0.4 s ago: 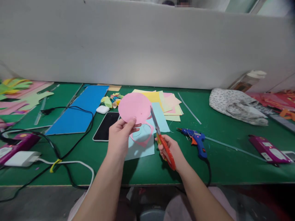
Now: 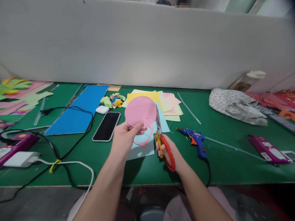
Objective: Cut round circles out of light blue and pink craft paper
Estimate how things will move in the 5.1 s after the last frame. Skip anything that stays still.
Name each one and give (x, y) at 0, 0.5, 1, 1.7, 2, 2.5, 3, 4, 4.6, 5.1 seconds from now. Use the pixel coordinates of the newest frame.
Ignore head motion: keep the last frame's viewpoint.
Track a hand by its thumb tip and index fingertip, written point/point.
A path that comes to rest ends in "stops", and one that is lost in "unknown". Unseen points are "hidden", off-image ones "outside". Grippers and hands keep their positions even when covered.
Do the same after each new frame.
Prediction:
pink paper circle: (141, 112) (141, 112) (136, 110) (141, 113) (136, 113) (138, 117) (134, 115) (134, 114) (139, 117) (141, 120)
left hand: (145, 122)/(142, 123) (144, 122)/(141, 122) (132, 117)/(131, 117) (137, 119)/(135, 120) (130, 116)/(130, 117) (143, 123)/(137, 120) (136, 120)/(130, 112) (133, 119)/(125, 109) (137, 121)/(130, 110) (139, 123)/(134, 112)
right hand: (158, 143)/(155, 139) (157, 144)/(156, 140) (156, 147)/(155, 142) (159, 141)/(156, 141) (155, 147)/(154, 143) (153, 146)/(154, 141) (153, 149)/(154, 144) (154, 149)/(154, 144) (155, 145)/(155, 142) (157, 146)/(155, 141)

